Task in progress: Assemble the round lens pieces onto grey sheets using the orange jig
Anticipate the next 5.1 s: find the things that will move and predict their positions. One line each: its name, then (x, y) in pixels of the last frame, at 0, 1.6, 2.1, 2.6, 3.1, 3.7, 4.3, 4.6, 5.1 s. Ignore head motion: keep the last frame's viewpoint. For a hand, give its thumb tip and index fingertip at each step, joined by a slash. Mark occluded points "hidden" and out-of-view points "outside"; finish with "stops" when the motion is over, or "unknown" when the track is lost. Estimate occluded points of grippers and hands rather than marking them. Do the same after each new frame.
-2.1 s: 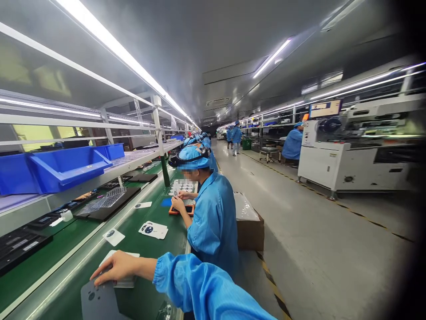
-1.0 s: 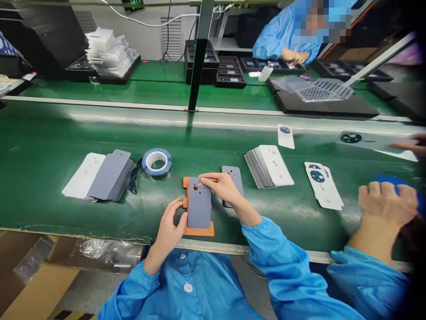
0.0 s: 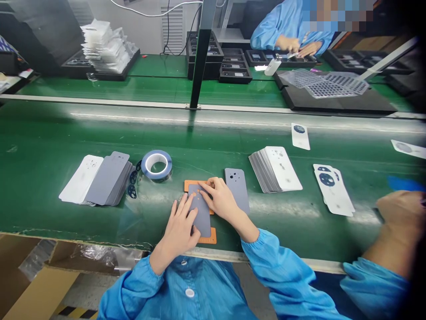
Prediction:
grey sheet with white face: (200, 212) (195, 173) (207, 155) (220, 136) stops
round black lens piece: hidden hidden hidden hidden (150, 208) (158, 209) (165, 207) (163, 212) (195, 196)
clear film strip with black lens pieces: (132, 189) (132, 189) (138, 197) (144, 204) (148, 220) (155, 222) (162, 221) (160, 224) (137, 204)
left hand: (190, 227)/(199, 213) (158, 194)/(159, 191) unknown
right hand: (202, 190)/(198, 183) (194, 179)/(196, 173) unknown

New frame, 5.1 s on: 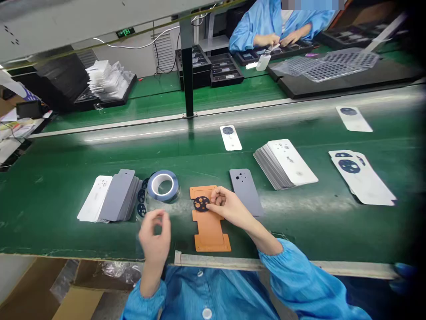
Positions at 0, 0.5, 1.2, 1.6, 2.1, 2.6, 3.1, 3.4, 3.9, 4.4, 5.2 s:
grey sheet with white face: (246, 190) (246, 190) (246, 190) (246, 190) (246, 190) (245, 192) (206, 221) (207, 221) (208, 219) (187, 223) (200, 143)
round black lens piece: (201, 204) (205, 200) (205, 201) (205, 201) (205, 201) (205, 201) hidden hidden hidden (186, 205) (199, 135)
left hand: (166, 215)/(162, 211) (195, 201)/(191, 203) (196, 202)/(193, 204) (196, 202)/(193, 204) (192, 203)/(190, 205) (189, 226)/(190, 209) (202, 232)/(193, 208) (202, 235)/(204, 214) (205, 230)/(209, 213) (188, 214)/(183, 206) (148, 228)/(136, 220)
right hand: (207, 205)/(213, 201) (209, 202)/(215, 198) (212, 201)/(219, 199) (214, 199)/(219, 198) (241, 180)/(238, 166) (247, 172)/(245, 168) (209, 198)/(205, 196) (212, 201)/(205, 193) (218, 215)/(212, 206) (208, 232)/(200, 218) (205, 137)/(208, 135)

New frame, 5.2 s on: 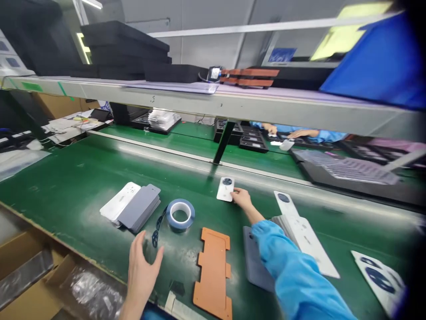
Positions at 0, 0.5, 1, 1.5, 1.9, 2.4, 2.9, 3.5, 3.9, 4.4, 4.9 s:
grey sheet with white face: (226, 188) (259, 206) stops
round black lens piece: (227, 181) (257, 200) stops
round black lens piece: hidden (183, 242) (181, 247) (215, 248) stops
clear film strip with black lens pieces: (156, 238) (181, 252) (175, 259) (153, 243) stops
left hand: (159, 245)/(148, 233) (180, 248)/(176, 243) (176, 244)/(181, 247) (173, 243)/(170, 236) (204, 243)/(202, 246) (207, 243)/(203, 246) (205, 244)/(202, 246) (206, 245)/(202, 246) (205, 245)/(202, 247) (205, 245)/(202, 247) (199, 252)/(200, 251)
right hand: (230, 185)/(232, 184) (207, 229)/(203, 231) (184, 243)/(181, 243) (218, 251)/(219, 250) (220, 250)/(224, 247) (220, 251)/(224, 248) (223, 249)/(227, 250) (224, 247)/(229, 249) (225, 249)/(230, 253) (242, 247)/(242, 245) (258, 238)/(260, 228)

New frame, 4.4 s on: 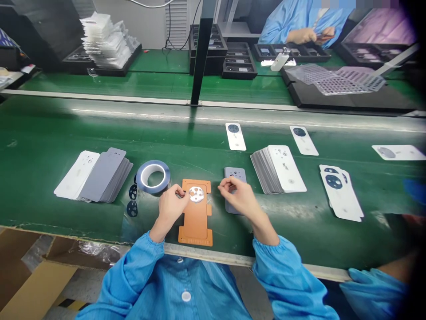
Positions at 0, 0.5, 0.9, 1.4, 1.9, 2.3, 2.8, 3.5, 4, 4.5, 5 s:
grey sheet with white face: (235, 185) (239, 189) (202, 211) (194, 213) (196, 211) (197, 211) (181, 216) (202, 135) (222, 134) stops
round black lens piece: (196, 194) (196, 194) (196, 194) hidden hidden hidden (186, 197) (204, 127) (220, 126) stops
round black lens piece: hidden hidden hidden hidden hidden hidden hidden hidden (138, 207) (141, 210) (195, 198)
clear film strip with black lens pieces: (132, 208) (132, 208) (132, 208) (132, 208) (132, 208) (132, 208) (132, 208) (136, 208) (140, 218) (143, 221) (124, 213)
left hand: (186, 195)/(183, 198) (179, 204)/(180, 203) (179, 225)/(184, 208) (185, 226)/(183, 207) (187, 227)/(195, 217) (187, 218)/(195, 201) (177, 204)/(167, 189) (136, 210)/(135, 202) (130, 205)/(140, 200) (136, 203)/(146, 202) (131, 210)/(129, 204)
right hand: (222, 188)/(221, 186) (237, 175)/(240, 165) (211, 192)/(210, 186) (200, 195)/(195, 188) (203, 202)/(194, 191) (206, 211)/(201, 203) (193, 220)/(193, 199) (206, 128)/(208, 128) (162, 182)/(165, 184) (145, 207)/(144, 208) (199, 200)/(200, 195)

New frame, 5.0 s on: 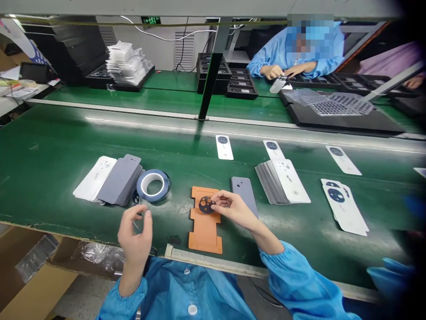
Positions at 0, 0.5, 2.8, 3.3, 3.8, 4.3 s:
grey sheet with white face: (244, 194) (244, 194) (256, 225) (213, 218) stops
left hand: (148, 212)/(146, 207) (197, 200)/(194, 200) (216, 200)/(206, 197) (198, 223)/(196, 207) (199, 227)/(196, 203) (197, 229)/(206, 220)
right hand: (210, 206)/(210, 202) (211, 203)/(214, 199) (253, 198)/(247, 192) (217, 196)/(211, 192) (213, 197)/(208, 193) (213, 208)/(206, 202)

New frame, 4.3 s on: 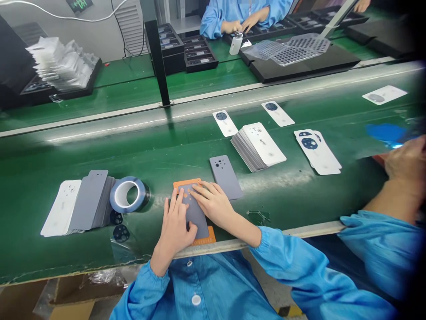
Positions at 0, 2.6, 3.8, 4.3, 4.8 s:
grey sheet with white face: (194, 213) (186, 130) stops
clear film strip with black lens pieces: (120, 234) (138, 227) (119, 229) stops
left hand: (186, 224)/(192, 211) (124, 217)/(128, 228) (160, 212)/(159, 210) (179, 197)/(177, 198) (180, 197)/(177, 199)
right hand: (196, 197)/(189, 193) (132, 225)/(129, 219) (189, 201)/(196, 195) (193, 194)/(197, 190) (192, 193)/(196, 190)

